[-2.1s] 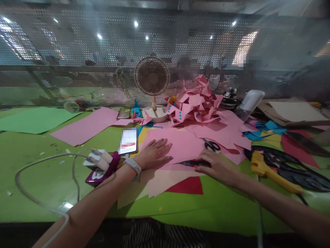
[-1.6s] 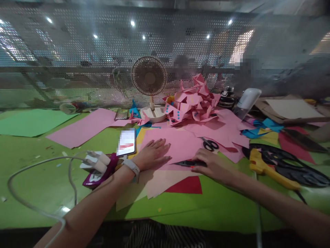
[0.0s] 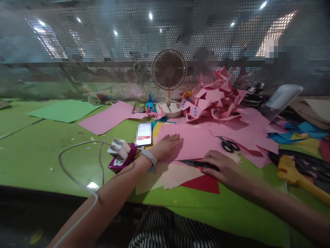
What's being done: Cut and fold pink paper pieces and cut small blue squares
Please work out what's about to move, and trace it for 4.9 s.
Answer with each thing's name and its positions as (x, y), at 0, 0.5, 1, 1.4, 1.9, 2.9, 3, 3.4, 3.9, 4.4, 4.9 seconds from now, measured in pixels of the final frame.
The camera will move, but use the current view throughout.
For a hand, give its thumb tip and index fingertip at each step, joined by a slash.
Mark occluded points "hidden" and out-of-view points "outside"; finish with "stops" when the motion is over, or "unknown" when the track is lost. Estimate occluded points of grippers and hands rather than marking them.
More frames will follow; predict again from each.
red and black utility knife: (199, 165) (195, 165) (188, 166) (207, 159) (221, 139) (243, 150) stops
pink triangular paper piece: (187, 146) (187, 146) (187, 146) (187, 146) (187, 146) (188, 139) (182, 133) (179, 128) (176, 129) (177, 130) (181, 139)
left hand: (177, 146)/(183, 141) (176, 146)/(183, 141) (176, 146)/(182, 141) (175, 145)/(182, 140) (179, 147)/(185, 139) (179, 139)/(182, 134) (172, 133)/(179, 130) (169, 128)/(176, 133) (169, 126)/(176, 130) (171, 125)/(177, 130) (180, 130)/(171, 120)
right hand: (204, 169)/(199, 165) (200, 170)/(194, 164) (192, 173)/(188, 169) (215, 164)/(209, 158) (223, 142)/(224, 142) (200, 135)/(198, 141) (206, 127)/(205, 129) (201, 146)/(198, 134) (201, 144)/(200, 138) (231, 118)/(232, 113) (202, 148)/(192, 133)

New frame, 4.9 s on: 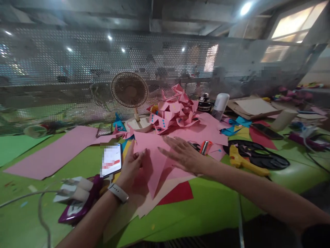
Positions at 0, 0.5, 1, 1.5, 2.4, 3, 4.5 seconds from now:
pink triangular paper piece: (154, 157) (154, 163) (158, 161) (158, 150) (163, 159) (164, 163) (168, 166)
left hand: (148, 150)/(139, 140) (151, 152)/(151, 151) (159, 157)/(161, 158) (147, 152)/(147, 154) (162, 165)/(162, 168) (160, 168)/(160, 171) (172, 192)/(171, 166)
right hand: (174, 160)/(160, 149) (172, 173)/(154, 172) (171, 174)/(160, 171) (176, 160)/(167, 160) (172, 165)/(169, 165) (173, 167)/(174, 168) (181, 164)/(187, 166)

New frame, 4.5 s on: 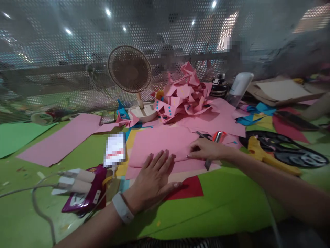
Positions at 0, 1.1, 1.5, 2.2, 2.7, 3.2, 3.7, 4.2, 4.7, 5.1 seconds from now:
pink triangular paper piece: (174, 157) (172, 160) (171, 161) (173, 159) (174, 159) (167, 162) stops
left hand: (179, 187)/(178, 159) (179, 187)/(175, 158) (177, 185)/(171, 158) (175, 186)/(168, 157) (169, 190)/(159, 158) (163, 196)/(151, 163) (163, 196)/(152, 163) (162, 195)/(152, 164) (165, 167)/(152, 165) (166, 167)/(153, 175)
right hand: (189, 157)/(195, 159) (183, 187)/(174, 158) (184, 186)/(174, 158) (192, 187)/(180, 156) (206, 185)/(194, 152) (177, 156)/(181, 149) (159, 170)/(172, 170) (203, 161)/(216, 158) (173, 168)/(184, 167) (172, 169)/(184, 167)

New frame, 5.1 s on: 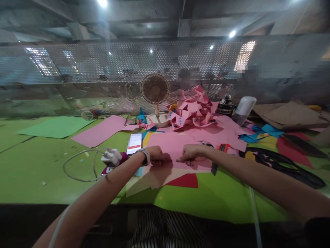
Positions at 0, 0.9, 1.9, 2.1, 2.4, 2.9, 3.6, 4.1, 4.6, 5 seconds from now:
pink triangular paper piece: (174, 159) (175, 159) (176, 161) (176, 159) (176, 159) (175, 158) (179, 159) (178, 159) (181, 157) (176, 155)
left hand: (172, 161)/(161, 165) (154, 162)/(140, 165) (150, 164)/(141, 164) (154, 158)/(147, 159) (165, 163)/(164, 158) (164, 159)/(165, 160) (167, 158)/(173, 155) (177, 170)/(174, 154) (177, 168)/(174, 153) (176, 167)/(173, 153)
right hand: (176, 163)/(186, 164) (201, 164)/(211, 163) (207, 165)/(219, 164) (202, 158)/(208, 157) (188, 161)/(187, 159) (192, 160)/(189, 161) (187, 155)/(189, 157) (186, 156)/(190, 158) (193, 152)/(202, 157) (183, 161)/(182, 148)

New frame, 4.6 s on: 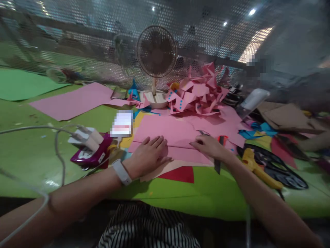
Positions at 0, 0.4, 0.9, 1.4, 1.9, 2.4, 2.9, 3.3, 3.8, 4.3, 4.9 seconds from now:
pink triangular paper piece: (176, 147) (172, 144) (171, 144) (169, 148) (169, 146) (170, 143) (170, 142) (169, 143) (169, 139) (170, 137) (173, 143)
left hand: (172, 160)/(168, 141) (170, 158)/(167, 140) (170, 157)/(167, 139) (170, 160)/(165, 141) (169, 159)/(166, 140) (169, 159)/(167, 137) (170, 162)/(167, 138) (170, 162)/(167, 138) (170, 148)/(167, 130) (170, 149)/(168, 130) (171, 150)/(169, 131)
right hand: (191, 143)/(199, 149) (180, 153)/(179, 136) (176, 164)/(176, 142) (175, 168)/(175, 144) (176, 167)/(175, 144) (177, 166)/(174, 141) (177, 165)/(174, 140) (174, 167)/(174, 142) (174, 154)/(173, 134) (176, 153)/(174, 132) (172, 132)/(176, 136)

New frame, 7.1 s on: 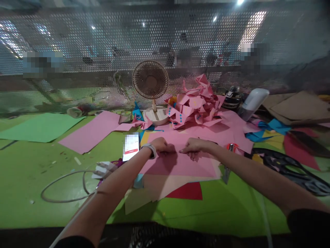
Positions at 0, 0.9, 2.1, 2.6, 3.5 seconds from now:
pink triangular paper piece: (178, 162) (177, 162) (173, 153) (166, 138) (180, 167)
left hand: (175, 153)/(167, 154) (144, 155)/(140, 150) (167, 144)/(170, 147) (157, 141)/(157, 143) (172, 151)/(172, 158)
right hand: (178, 153)/(188, 155) (179, 154)/(188, 155) (179, 153)/(182, 150) (189, 145)/(187, 146) (184, 167)/(173, 167)

